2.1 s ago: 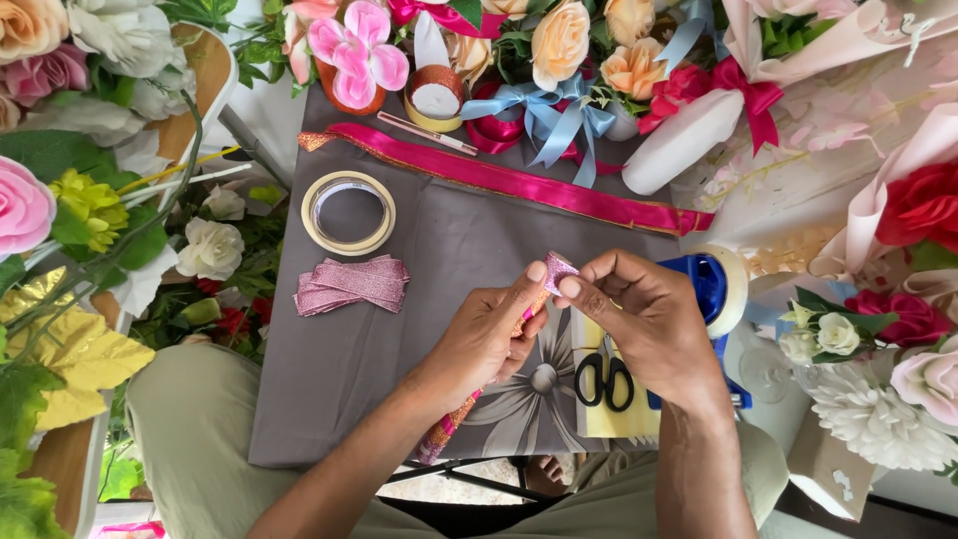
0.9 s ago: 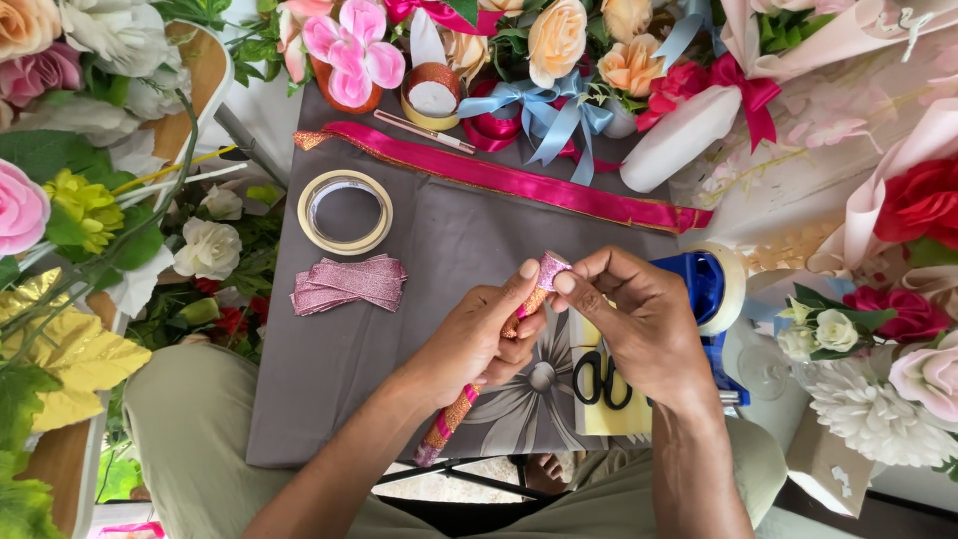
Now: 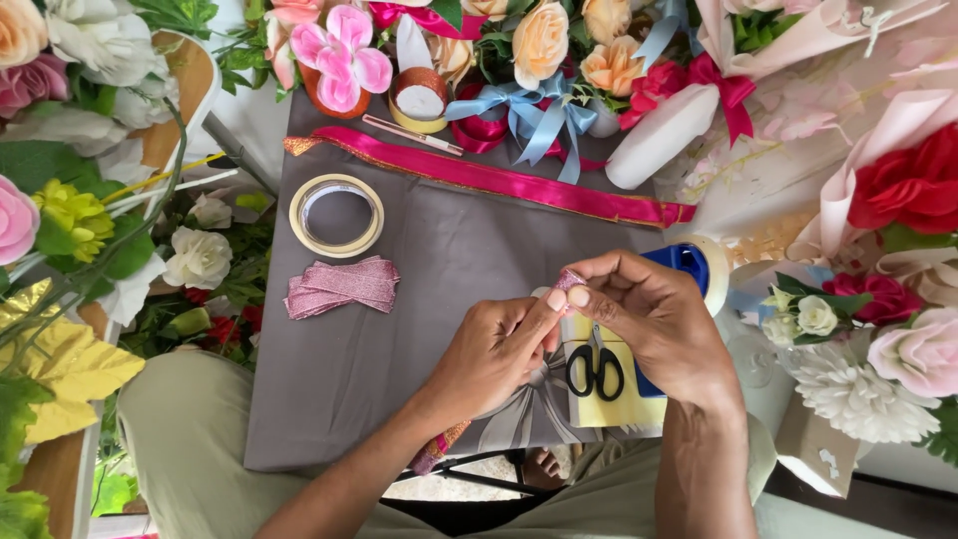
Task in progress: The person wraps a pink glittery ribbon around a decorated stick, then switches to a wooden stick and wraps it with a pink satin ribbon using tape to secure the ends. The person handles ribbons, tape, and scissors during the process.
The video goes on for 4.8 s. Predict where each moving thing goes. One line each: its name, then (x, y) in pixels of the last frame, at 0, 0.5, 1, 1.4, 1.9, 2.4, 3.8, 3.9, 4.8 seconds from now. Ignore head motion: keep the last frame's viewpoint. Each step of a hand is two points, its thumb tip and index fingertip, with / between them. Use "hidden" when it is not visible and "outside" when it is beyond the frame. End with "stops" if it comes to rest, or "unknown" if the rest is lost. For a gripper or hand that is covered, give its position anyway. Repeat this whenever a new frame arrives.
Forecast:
pink and orange decorated stick: (494, 376) (492, 380) (499, 395) (500, 395) (502, 394) (497, 374) (496, 387) stops
short pink glitter ribbon piece: (569, 283) (571, 290) (593, 316) (592, 318) (588, 310) (564, 283) (579, 295) stops
left hand: (556, 294)/(551, 355) (566, 296)/(538, 361) (588, 321)/(554, 382) (590, 323)/(556, 383) (585, 317)/(556, 375) (563, 293)/(555, 351) (572, 301)/(559, 364) (569, 300)/(556, 362) (566, 295)/(555, 362)
right hand: (571, 295)/(560, 277) (709, 463)/(695, 466) (669, 425)/(657, 425) (662, 425)/(655, 423) (643, 408)/(637, 403) (578, 301)/(573, 310) (593, 301)/(571, 290) (580, 297)/(568, 287) (585, 297)/(568, 301)

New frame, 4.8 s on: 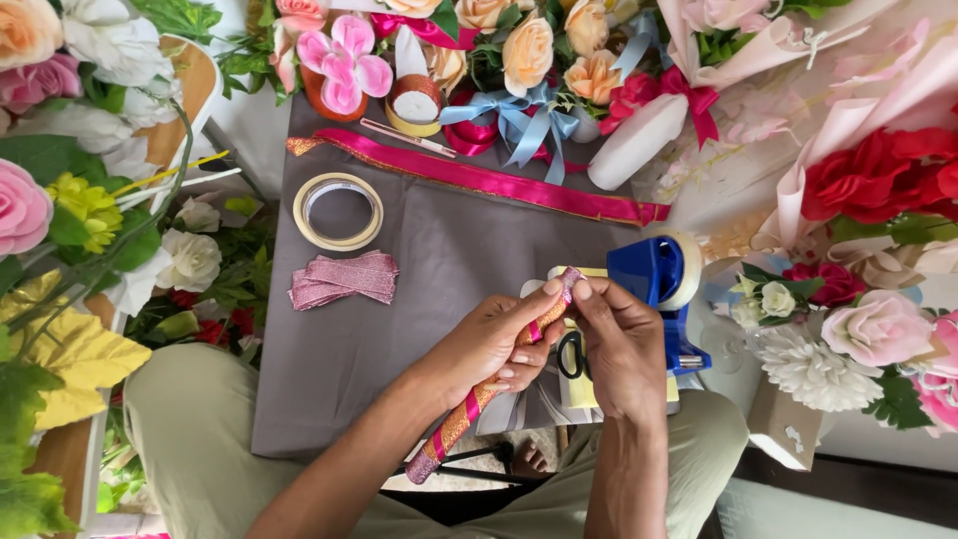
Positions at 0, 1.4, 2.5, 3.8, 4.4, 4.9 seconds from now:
pink and orange decorated stick: (495, 377) (525, 203) (520, 210) (553, 228) stops
left hand: (563, 281)/(554, 342) (371, 183)/(398, 179) outside/(777, 503) outside (546, 507)/(536, 527) (526, 520)/(518, 535)
right hand: (579, 285)/(563, 290) (540, 211)/(537, 208) (506, 208)/(509, 206) outside outside/(598, 515) outside/(600, 528)

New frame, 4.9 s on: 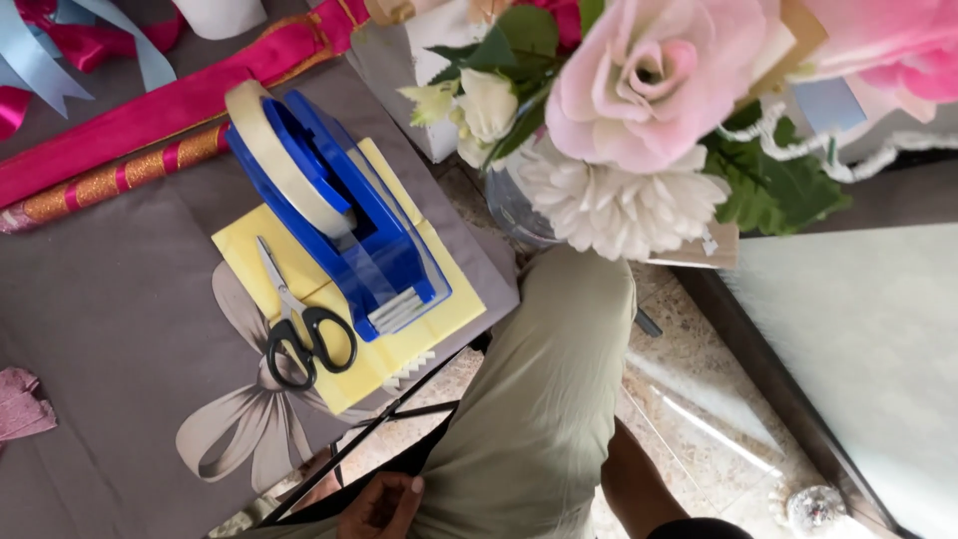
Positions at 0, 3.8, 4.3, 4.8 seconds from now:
left hand: (418, 478)/(416, 496) outside outside outside

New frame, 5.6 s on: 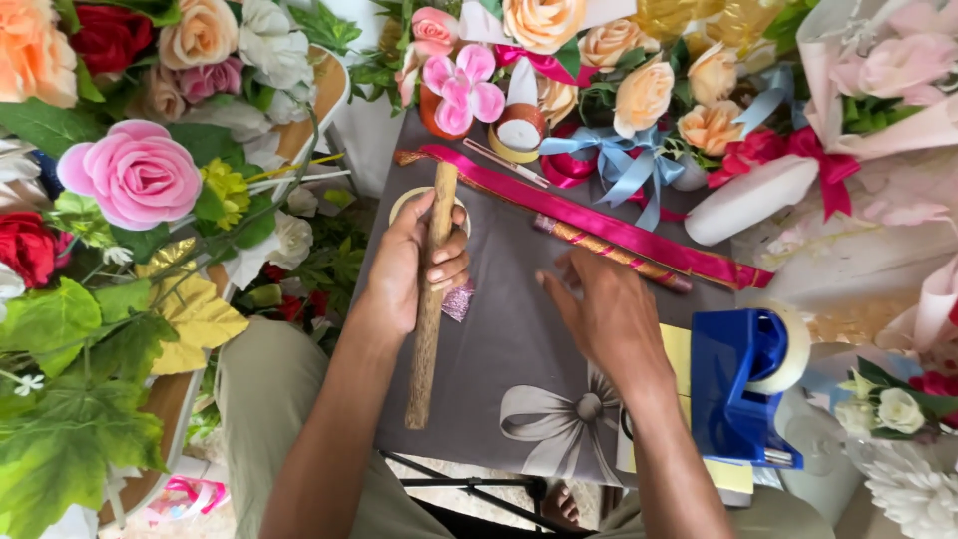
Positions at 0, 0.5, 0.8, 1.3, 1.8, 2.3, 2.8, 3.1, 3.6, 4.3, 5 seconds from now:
plain wooden stick: (431, 295) (422, 278) (428, 281) (432, 280) (432, 281) (470, 324) (484, 359) (463, 329) (521, 375) (527, 347) (529, 351)
pink satin ribbon: (584, 219) (588, 217) (589, 219) (600, 221) (608, 225) (591, 184) (578, 312) (539, 380) (552, 409) (562, 385) (567, 400)
left hand: (434, 188)/(463, 214) (417, 175)/(449, 199) (424, 177)/(455, 202) (429, 179)/(459, 204) (429, 180)/(458, 206) (497, 209)/(541, 237) (547, 271)/(509, 301) (525, 252)/(485, 284) (615, 362)/(617, 357) (604, 315)/(598, 320) (617, 331)/(607, 326)
right hand: (544, 275)/(557, 264) (489, 187)/(490, 174) (493, 184)/(491, 177) (497, 176)/(494, 171) (520, 155)/(522, 148) (617, 124)/(634, 128) (580, 346)/(606, 337) (544, 496)/(571, 435) (640, 384)/(621, 350) (615, 322)/(613, 313) (611, 334)/(609, 328)

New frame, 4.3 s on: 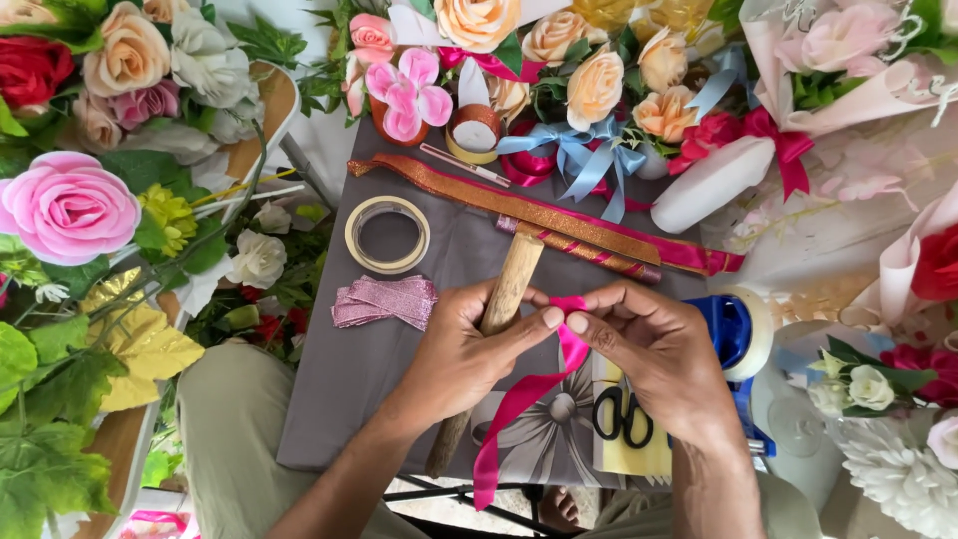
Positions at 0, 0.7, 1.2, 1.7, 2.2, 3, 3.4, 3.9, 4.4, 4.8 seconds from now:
plain wooden stick: (481, 356) (482, 361) (477, 348) (480, 350) (481, 346) (497, 373) (495, 373) stops
left hand: (556, 318)/(553, 323) (568, 334)/(561, 328) (548, 311)/(545, 317) (559, 320)/(554, 312) (551, 296)/(547, 295) (550, 299)/(557, 358) (553, 298)/(539, 360) (555, 303)/(540, 358) (558, 307)/(539, 356) (558, 308)/(530, 360)
right hand: (573, 324)/(571, 314) (568, 336)/(567, 330) (555, 332)/(552, 327) (549, 327)/(547, 324) (546, 322)/(546, 328) (587, 307)/(594, 305) (581, 310)/(589, 310) (589, 303)/(591, 310) (586, 304)/(589, 315) (583, 306)/(585, 316)

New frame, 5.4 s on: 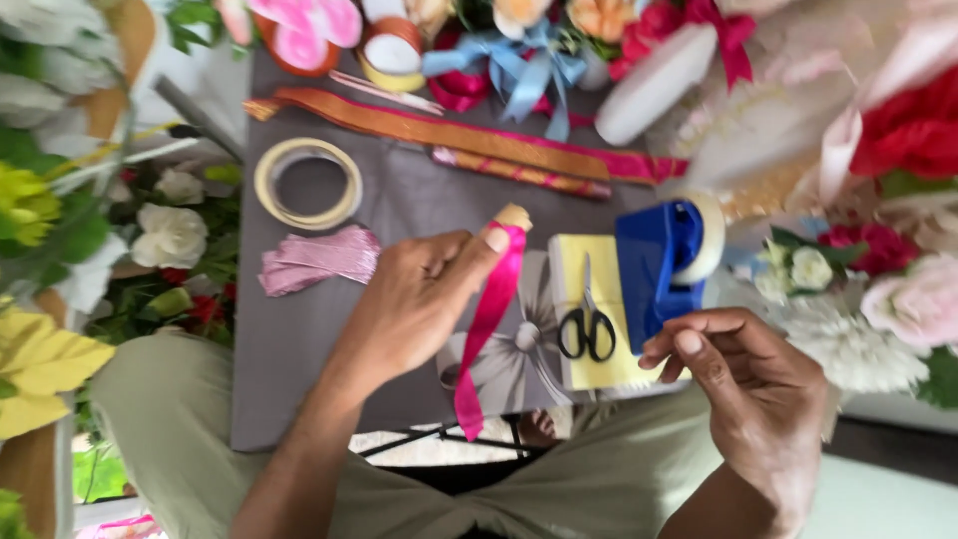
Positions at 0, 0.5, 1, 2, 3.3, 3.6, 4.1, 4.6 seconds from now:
plain wooden stick: (419, 304) (433, 312) (437, 317) (409, 335) (419, 337) (417, 340) (409, 344) (410, 346)
pink satin ribbon: (481, 329) (492, 338) (505, 348) (494, 358) (507, 366) stops
left hand: (502, 238)/(436, 294) (513, 254)/(452, 319) (519, 258)/(471, 325) (537, 292)/(459, 342) (546, 304)/(472, 348) (543, 313)/(471, 352) (543, 312)/(471, 347) (544, 304)/(476, 342)
right hand: (682, 340)/(668, 332) (673, 397)/(664, 390) (650, 386)/(643, 386) (552, 289)/(547, 289) (558, 309)/(556, 304) (569, 306)/(556, 282) (565, 293)/(551, 298) (562, 278)/(558, 292)

